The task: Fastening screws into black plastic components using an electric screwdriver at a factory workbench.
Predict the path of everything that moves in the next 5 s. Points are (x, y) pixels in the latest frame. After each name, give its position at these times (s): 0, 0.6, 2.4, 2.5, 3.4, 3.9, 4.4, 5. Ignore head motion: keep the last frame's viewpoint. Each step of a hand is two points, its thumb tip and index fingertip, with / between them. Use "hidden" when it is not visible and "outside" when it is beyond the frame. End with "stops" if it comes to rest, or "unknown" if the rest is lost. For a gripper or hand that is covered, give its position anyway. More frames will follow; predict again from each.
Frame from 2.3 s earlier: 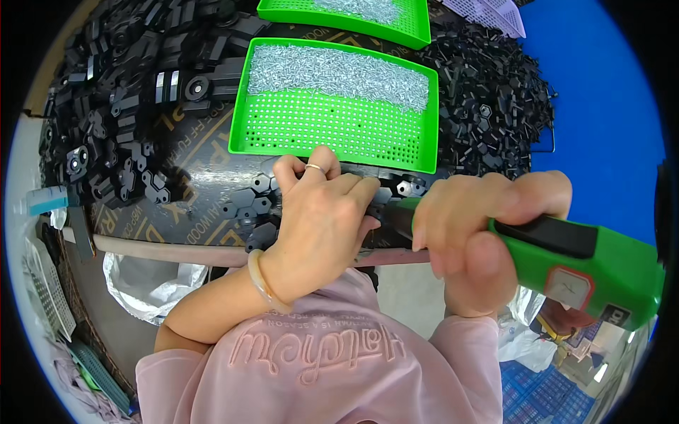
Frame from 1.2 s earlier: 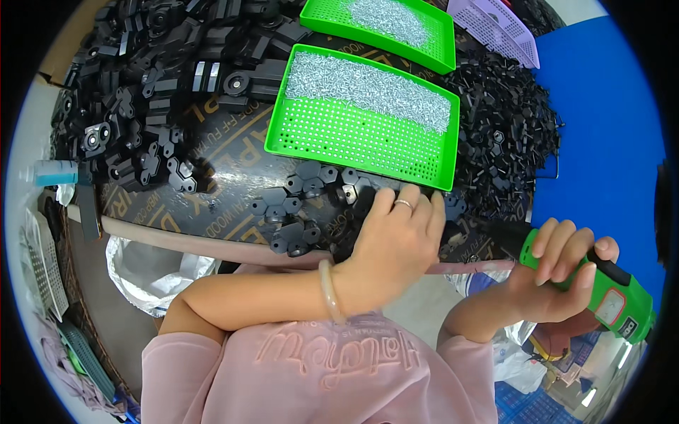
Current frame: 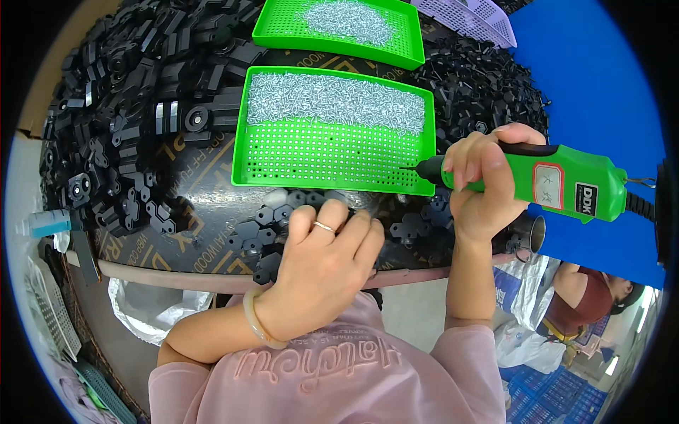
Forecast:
green electric screwdriver: (536, 178) (569, 211) (530, 168) (529, 168) (499, 292) (488, 281) (542, 197) (516, 172)
left hand: (366, 277)/(378, 229) (349, 264)/(358, 213) (350, 255)/(356, 214) (350, 255)/(356, 214) (350, 246)/(350, 223) (358, 244)/(352, 229) (308, 241)/(311, 194) (335, 250)/(344, 208)
right hand: (487, 143)/(504, 122) (546, 185)/(556, 151) (474, 131)/(494, 111) (474, 131)/(493, 111) (369, 271)/(406, 242) (379, 283)/(424, 228) (496, 166)/(518, 121) (467, 137)/(487, 115)

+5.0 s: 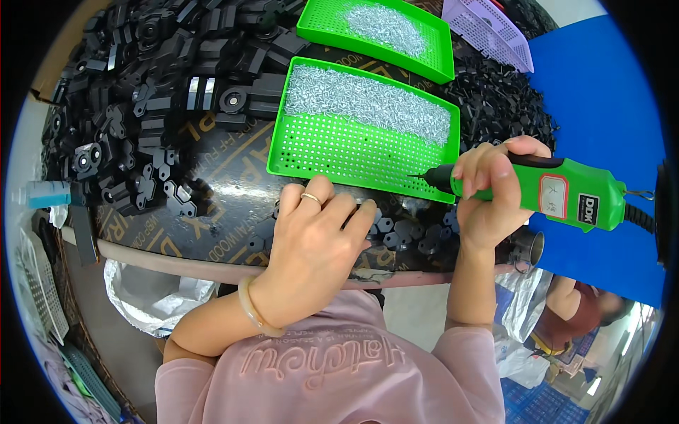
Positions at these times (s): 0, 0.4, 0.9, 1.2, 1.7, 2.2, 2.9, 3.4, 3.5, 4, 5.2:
green electric screwdriver: (536, 188) (540, 195) (554, 280) (547, 269) (532, 276) (563, 256) (554, 224) (514, 288) (513, 290) (521, 295) (527, 289)
left hand: (357, 248)/(374, 207) (373, 258)/(387, 212) (371, 252)/(385, 214) (369, 251)/(383, 216) (365, 251)/(380, 213) (364, 255)/(381, 216) (365, 250)/(378, 212) (362, 246)/(379, 213) (362, 246)/(378, 214) (373, 241)/(377, 218) (371, 238)/(376, 216)
right hand: (500, 154)/(515, 136) (504, 161)/(520, 143) (524, 268)/(544, 233) (510, 255)/(530, 222) (455, 268)/(503, 240) (539, 240)/(558, 204) (539, 204)/(552, 173) (483, 301)/(511, 244) (484, 299)/(510, 240) (492, 295)/(518, 236) (465, 275)/(501, 229)

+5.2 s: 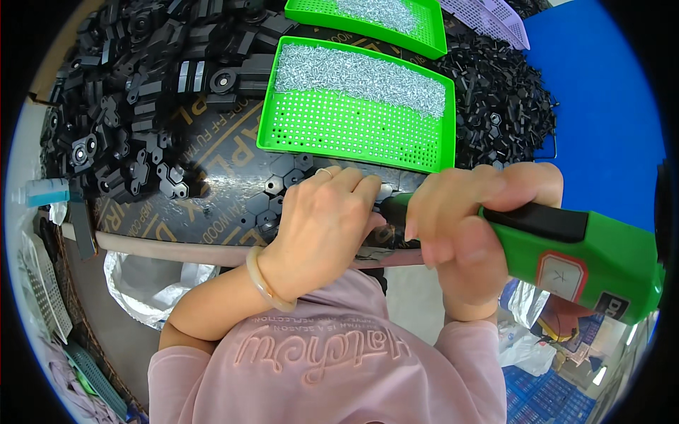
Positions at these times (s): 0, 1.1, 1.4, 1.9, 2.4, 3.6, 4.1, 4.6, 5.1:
green electric screwdriver: (536, 246) (576, 233) (554, 180) (536, 153) (549, 163) (521, 218) (534, 147) (540, 156) (528, 278)
left hand: (367, 214)/(372, 191) (313, 264)/(327, 207) (312, 244)/(321, 198) (343, 225)/(357, 181) (365, 244)/(368, 185) (365, 233)/(373, 187) (367, 235)/(374, 187) (367, 234)/(372, 186) (361, 236)/(374, 186)
right hand: (462, 229)/(500, 182) (571, 226)/(577, 166) (519, 138)/(539, 109) (492, 110)/(510, 95) (520, 130)/(533, 106) (441, 211)/(486, 168) (481, 111)/(496, 88) (496, 118)/(513, 91) (477, 314)/(517, 241)

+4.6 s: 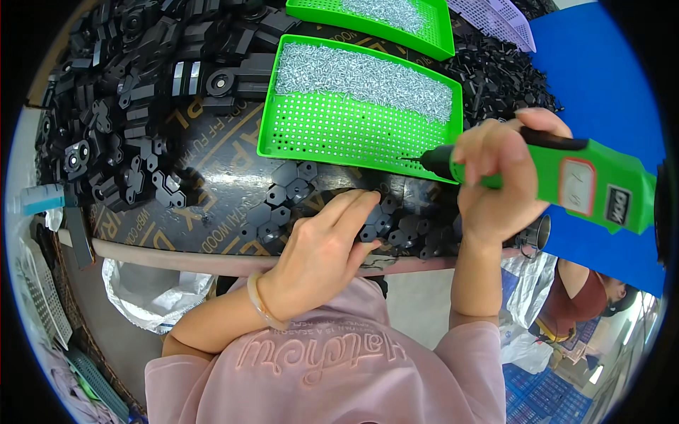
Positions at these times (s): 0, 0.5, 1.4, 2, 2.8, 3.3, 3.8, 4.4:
green electric screwdriver: (554, 175) (538, 311) (573, 299) (540, 167) (533, 234) (536, 222) (540, 158) (573, 198)
left hand: (370, 242)/(377, 193) (365, 244)/(378, 194) (368, 261)/(380, 197) (334, 228)/(330, 179) (336, 226)/(343, 185) (338, 225)/(344, 185) (342, 227)/(349, 182) (344, 227)/(348, 182)
right hand: (512, 133)/(529, 104) (487, 344)/(531, 273) (522, 325)/(573, 252) (483, 119)/(508, 104) (439, 202)/(491, 168) (407, 208)/(467, 157) (482, 108)/(507, 92) (542, 158)/(561, 117)

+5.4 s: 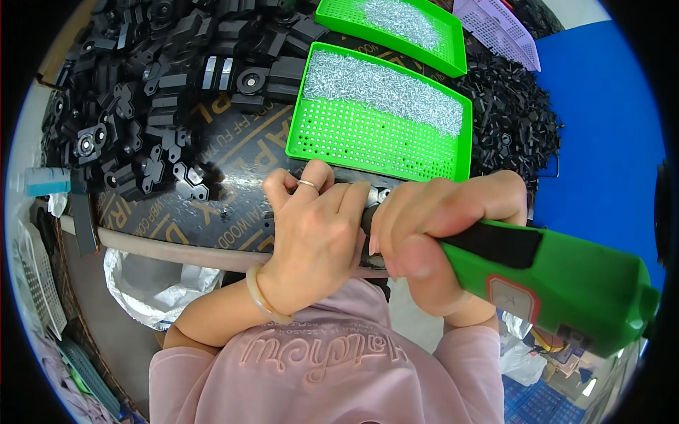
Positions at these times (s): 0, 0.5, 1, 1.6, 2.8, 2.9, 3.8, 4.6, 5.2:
green electric screwdriver: (515, 270) (571, 268) (536, 166) (537, 172) (537, 225) (551, 227) (573, 236) (512, 255) (596, 241)
bunch of black plastic components: hidden hidden (317, 209) (355, 201) (359, 204) (359, 203) (363, 200) (359, 203) (355, 202)
left hand: (356, 223)/(363, 197) (352, 264)/(357, 215) (312, 231)/(314, 188) (355, 224)/(353, 174) (353, 220)/(357, 180) (353, 220)/(357, 180) (352, 221)/(357, 182) (344, 220)/(357, 183) (338, 218)/(339, 175)
right hand: (391, 242)/(456, 198) (539, 274)/(564, 209) (487, 124)/(509, 112) (488, 131)/(507, 111) (462, 199)/(506, 156) (485, 201)/(523, 159) (549, 216)/(565, 161) (364, 233)/(429, 199) (613, 253)/(610, 181)

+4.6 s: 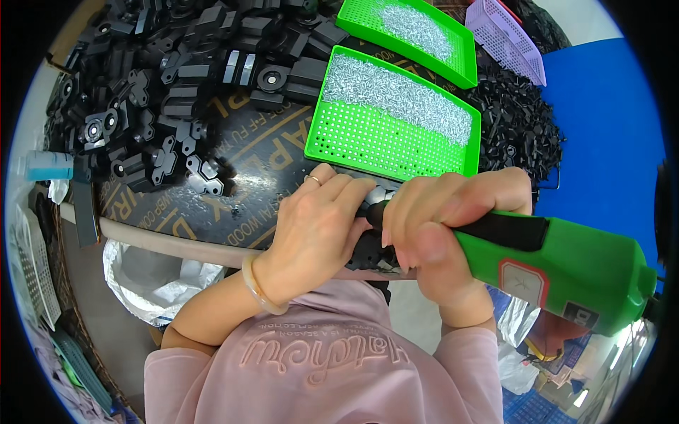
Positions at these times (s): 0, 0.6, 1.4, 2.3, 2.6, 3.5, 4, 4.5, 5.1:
green electric screwdriver: (520, 258) (594, 248) (577, 239) stops
bunch of black plastic components: (371, 206) (369, 205) (369, 210) (196, 278) (144, 261) hidden hidden hidden hidden
bunch of black plastic components: (373, 252) (373, 252) (373, 252) (271, 319) (151, 278) hidden hidden hidden hidden
bunch of black plastic components: hidden (482, 235) (482, 235) (482, 235) (482, 235) (474, 228) (437, 246) (174, 344) hidden
left hand: (355, 222)/(370, 186) (350, 219)/(356, 177) (382, 264)/(395, 205) (200, 302)/(199, 262) (153, 270)/(140, 247) (440, 223)/(463, 201) (425, 241)/(436, 209) (121, 278)/(173, 261) (131, 256)/(116, 239)
right hand: (393, 232)/(451, 203) (611, 258)/(609, 193) (469, 288)/(493, 274) (262, 302)/(237, 282) (150, 297)/(141, 262) (436, 221)/(484, 209) (415, 245)/(447, 226) (188, 332)/(153, 324) (189, 277)/(174, 264)

